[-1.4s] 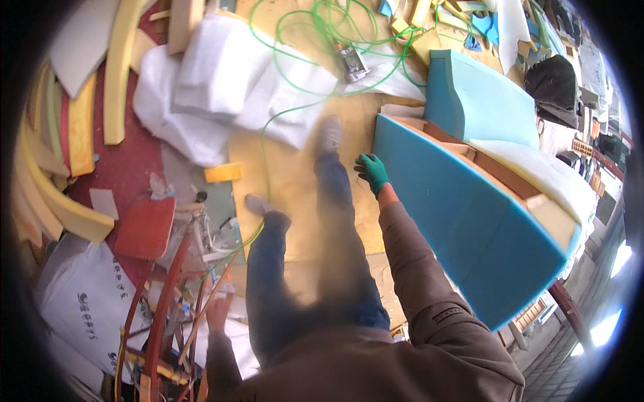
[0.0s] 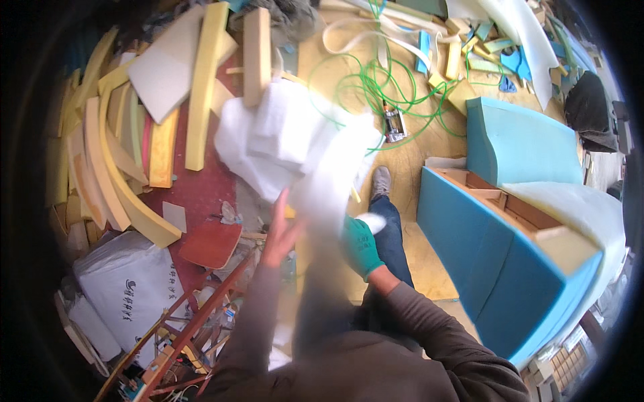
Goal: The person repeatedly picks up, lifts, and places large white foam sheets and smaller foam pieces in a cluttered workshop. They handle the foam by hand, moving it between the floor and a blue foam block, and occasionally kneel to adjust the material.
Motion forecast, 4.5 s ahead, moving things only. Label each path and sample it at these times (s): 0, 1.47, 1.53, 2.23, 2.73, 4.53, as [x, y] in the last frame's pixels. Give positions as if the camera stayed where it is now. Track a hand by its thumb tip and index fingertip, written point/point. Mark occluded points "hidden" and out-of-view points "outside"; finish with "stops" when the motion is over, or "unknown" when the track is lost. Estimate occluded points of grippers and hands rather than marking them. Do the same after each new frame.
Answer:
small white batting piece: [334, 181] outside outside outside outside outside
left hand: [304, 216]/[291, 196] outside outside outside outside outside
right hand: [340, 238]/[339, 227] outside/[487, 392] outside/[489, 395] outside outside/[446, 397] [415, 399]/[424, 386]

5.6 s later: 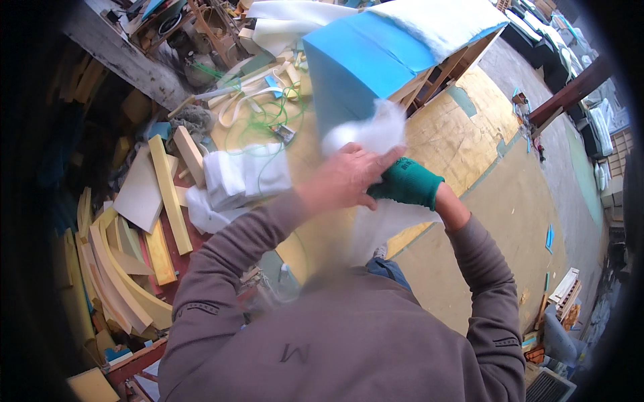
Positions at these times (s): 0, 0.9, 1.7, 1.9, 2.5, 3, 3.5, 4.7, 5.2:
small white batting piece: [374, 136] [340, 182] [343, 181] [366, 172] [357, 207] [339, 157] [428, 137] [532, 87] [534, 67]
left hand: [376, 202]/[398, 162] [334, 156]/[332, 149] [349, 168]/[350, 118] [361, 189]/[361, 164] [345, 196]/[340, 191] [314, 103]/[340, 112] [413, 89]/[429, 101] [531, 80]/[530, 83] [533, 65]/[527, 56]
right hand: [374, 189]/[374, 185] [392, 187]/[391, 182] [371, 174]/[369, 166] [382, 179]/[382, 171] [381, 203]/[380, 202] [464, 299]/[471, 301] [454, 293]/[463, 298] [544, 104]/[536, 105] [539, 73]/[537, 69]

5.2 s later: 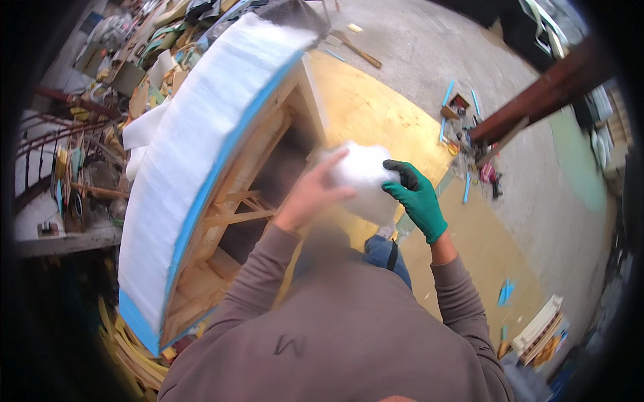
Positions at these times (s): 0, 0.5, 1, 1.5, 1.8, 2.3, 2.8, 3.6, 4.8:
small white batting piece: [362, 179] [371, 79] [348, 19] [314, 7] [303, 12] [285, 13] [276, 38] [248, 34] [230, 46]
large white batting sheet: [191, 151] [191, 151] [191, 151] [191, 151] [191, 151] [191, 151] [226, 159] [181, 162] [171, 79]
left hand: [350, 188]/[343, 151] [366, 75]/[366, 68] [338, 21]/[323, 20] [324, 12]/[313, 25] [314, 28]/[310, 32] [319, 65]/[313, 69] [240, 46]/[235, 55] [190, 75]/[182, 87] [224, 45]/[209, 47]
right hand: [386, 187]/[386, 166] [400, 69]/[400, 46] [360, 16]/[355, 20] [330, 3]/[324, 7] [317, 10]/[312, 13] [297, 8]/[293, 12] [280, 28]/[274, 37] [253, 23]/[248, 31] [240, 42]/[226, 47]

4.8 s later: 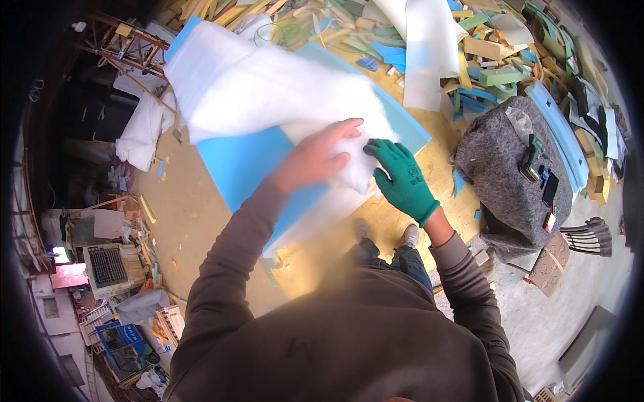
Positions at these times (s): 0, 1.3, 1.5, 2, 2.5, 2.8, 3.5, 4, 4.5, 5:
small white batting piece: [354, 161] [355, 152] [348, 154] [331, 159] [344, 161] [343, 159] [343, 158] [341, 163] [335, 156] [342, 152]
left hand: [344, 154]/[358, 125] [346, 188]/[347, 166] [349, 186]/[351, 166] [320, 161]/[324, 154] [343, 159]/[349, 139] [344, 163]/[346, 139] [332, 168]/[321, 132] [322, 151]/[333, 142] [316, 210]/[315, 213] [305, 188]/[315, 170]
right hand: [379, 172]/[367, 150] [401, 151]/[387, 123] [383, 151]/[372, 126] [345, 153]/[345, 135] [358, 157]/[352, 145] [355, 155]/[353, 146] [378, 151]/[370, 138] [369, 187]/[365, 156] [353, 159]/[357, 142] [389, 150]/[386, 145]

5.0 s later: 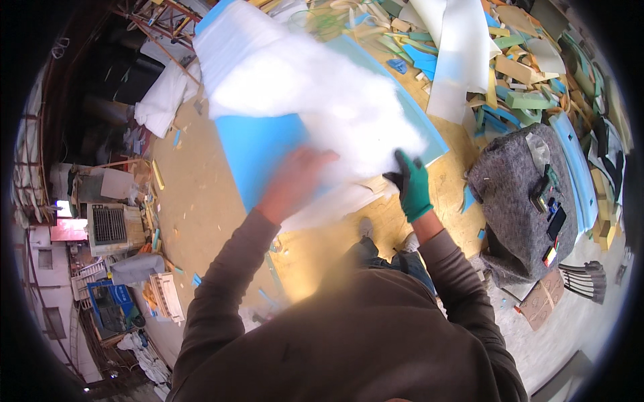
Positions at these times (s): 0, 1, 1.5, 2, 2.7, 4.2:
small white batting piece: [357, 149] [340, 160] [343, 157] [346, 162] [371, 163] [344, 161]
left hand: [314, 179]/[327, 163] [313, 191]/[310, 173] [329, 191]/[332, 183] [295, 165]/[299, 154] [361, 173]/[368, 160] [328, 231]/[306, 208]
right hand: [403, 154]/[401, 149] [373, 159]/[369, 146] [381, 163]/[378, 148] [384, 182]/[383, 149] [416, 167]/[414, 148] [423, 222]/[419, 220]

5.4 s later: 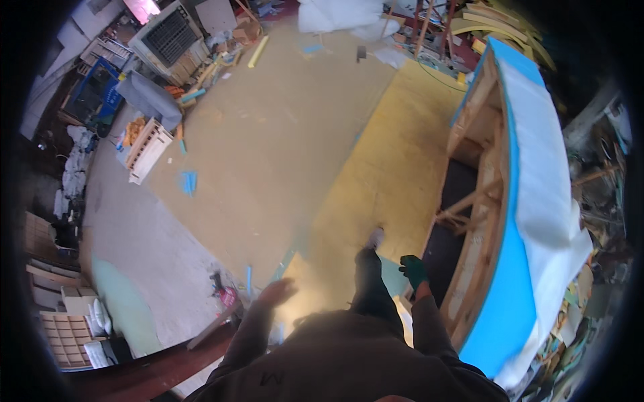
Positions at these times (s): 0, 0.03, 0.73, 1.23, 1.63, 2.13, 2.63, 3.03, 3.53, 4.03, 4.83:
small white batting piece: [388, 57] [388, 57] [388, 57] [388, 57] [388, 57] [389, 60] [410, 31] [419, 12] [432, 6] [432, 7] [456, 8]
left hand: [295, 289]/[291, 281] [289, 289]/[284, 282] [307, 201]/[307, 204] [319, 64]/[317, 68] [345, 60]/[344, 62] [388, 74]/[387, 71] [396, 38]/[399, 40] [411, 18]/[419, 14] [431, 8]/[437, 12] [436, 13]/[441, 18] [443, 20]/[460, 27]
right hand: [403, 260]/[399, 260] [404, 252]/[399, 252] [419, 121]/[416, 125] [417, 117]/[415, 117] [411, 68]/[409, 69] [383, 72]/[380, 75] [405, 50]/[403, 54] [415, 24]/[414, 31] [446, 18]/[449, 24] [440, 15]/[446, 20] [456, 26]/[460, 31]

